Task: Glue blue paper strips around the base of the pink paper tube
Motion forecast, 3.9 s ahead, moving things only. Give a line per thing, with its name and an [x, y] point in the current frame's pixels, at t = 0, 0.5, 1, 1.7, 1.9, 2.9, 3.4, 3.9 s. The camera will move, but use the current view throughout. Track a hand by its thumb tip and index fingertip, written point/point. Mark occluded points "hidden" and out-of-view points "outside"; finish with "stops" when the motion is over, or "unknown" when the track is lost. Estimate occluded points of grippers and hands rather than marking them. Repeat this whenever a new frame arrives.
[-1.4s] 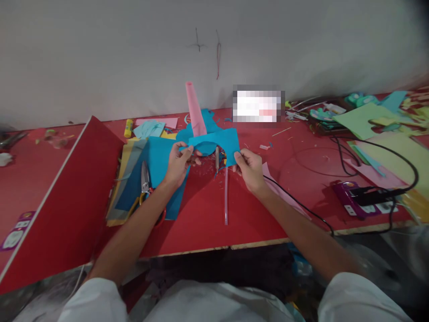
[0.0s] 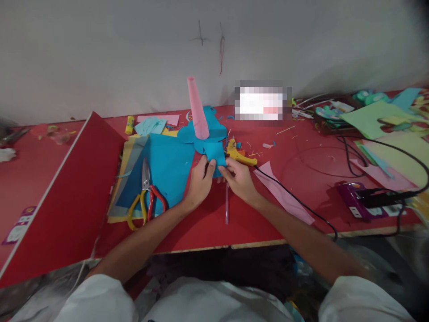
blue paper sheet with curved cutout: [214, 154] [216, 156] [213, 157] [132, 124] [122, 124] [158, 109] [185, 67] [160, 69]
scissors with red and yellow handles: [146, 190] [146, 190] [146, 190] [144, 209] [141, 210] [187, 184] [222, 154] [227, 152]
left hand: [216, 158]/[211, 169] [225, 166]/[217, 176] [226, 167]/[213, 180] [150, 132]/[147, 155] [145, 134]/[144, 157] [183, 125]/[171, 150] [228, 90]/[204, 128] [200, 89]/[187, 122]
right hand: [216, 166]/[222, 173] [227, 159]/[234, 171] [227, 159]/[233, 170] [160, 207]/[153, 198] [163, 204]/[153, 198] [197, 186]/[195, 172] [216, 161]/[223, 154] [222, 165]/[215, 170]

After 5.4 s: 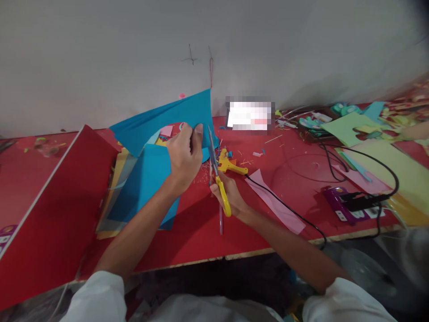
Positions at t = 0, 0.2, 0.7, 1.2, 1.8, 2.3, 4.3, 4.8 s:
blue paper sheet with curved cutout: [174, 114] [173, 114] [173, 113] [173, 111] [173, 111] [174, 113] [178, 114] [187, 122]
left hand: [203, 125]/[189, 146] [203, 125]/[190, 146] [201, 125]/[189, 146] [202, 127]/[190, 146] [202, 127]/[191, 146] [202, 127]/[191, 146] [204, 125]/[191, 144] [209, 129]/[198, 150]

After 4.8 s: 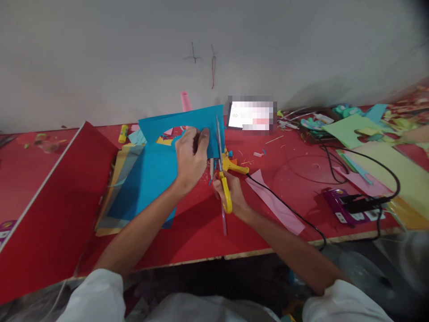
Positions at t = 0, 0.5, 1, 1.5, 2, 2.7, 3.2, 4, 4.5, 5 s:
blue paper sheet with curved cutout: [189, 120] [189, 120] [194, 124] [189, 117] [210, 136] [205, 133] [194, 125] [170, 109] stops
scissors with red and yellow handles: [221, 170] [224, 168] [226, 166] [229, 164] [249, 159] [247, 159] [216, 169] stops
left hand: [212, 127]/[199, 148] [210, 125]/[199, 148] [218, 130]/[203, 153] [210, 124]/[200, 145] [231, 142]/[216, 161] [221, 131]/[208, 152] unknown

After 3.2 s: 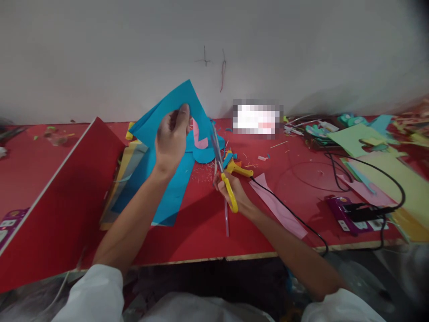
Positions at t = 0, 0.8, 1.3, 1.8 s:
blue paper sheet with curved cutout: [204, 126] [183, 109] stops

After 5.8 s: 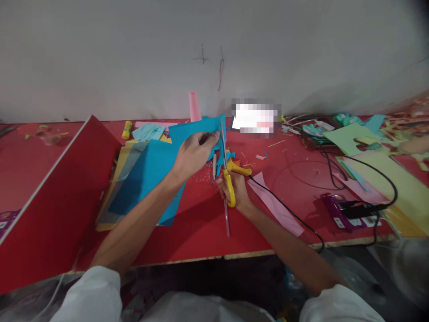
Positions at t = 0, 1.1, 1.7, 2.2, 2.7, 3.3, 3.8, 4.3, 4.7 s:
blue paper sheet with curved cutout: [194, 129] [166, 148] stops
scissors with red and yellow handles: [225, 167] [206, 179] [161, 192] stops
pink paper tube with blue flower base: [195, 110] [195, 110] [195, 110] [200, 118] [205, 131] [201, 136] [199, 134] [198, 134] [203, 135]
yellow hot glue gun: [236, 167] [236, 167] [236, 167] [233, 166] [269, 157] [272, 160] stops
blue paper strip: [220, 165] [220, 165] [220, 165] [220, 165] [220, 165] [233, 158] [245, 152] [244, 151] [239, 153]
right hand: [212, 178]/[221, 184] [198, 191]/[209, 191] [174, 191]/[172, 186] [244, 173]/[242, 173] [280, 166]/[277, 166] [213, 179]/[211, 165] [236, 158]/[236, 158] [239, 156]/[238, 158] [235, 157]/[237, 160]

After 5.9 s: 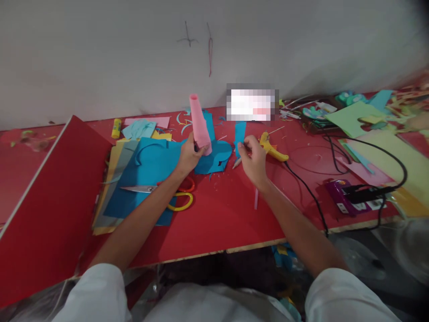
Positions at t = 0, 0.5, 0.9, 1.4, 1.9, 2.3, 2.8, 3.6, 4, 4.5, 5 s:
pink paper tube with blue flower base: [200, 128] [206, 125] [211, 128] stops
yellow hot glue gun: [271, 148] [271, 148] [271, 148] [271, 148] [271, 148] [268, 147] [271, 144] [249, 170] stops
blue paper strip: [240, 136] [221, 152] [234, 142] [210, 163] [202, 174] [209, 177] [215, 178] [217, 180] stops
left hand: [208, 144]/[200, 132] [206, 140]/[198, 126] [208, 170]/[201, 169] [204, 171]/[207, 163] [201, 168]/[206, 169] [208, 172]/[211, 176] [211, 177]/[211, 179] [208, 177]/[207, 180] [209, 177]/[206, 180] [210, 177]/[208, 180] [213, 179]/[210, 181]
right hand: [239, 143]/[242, 150] [218, 158]/[224, 162] [226, 151]/[231, 158] [217, 173]/[206, 172] [217, 176]/[205, 175] [276, 153]/[273, 145] [272, 151]/[271, 143] [241, 175]/[251, 171] stops

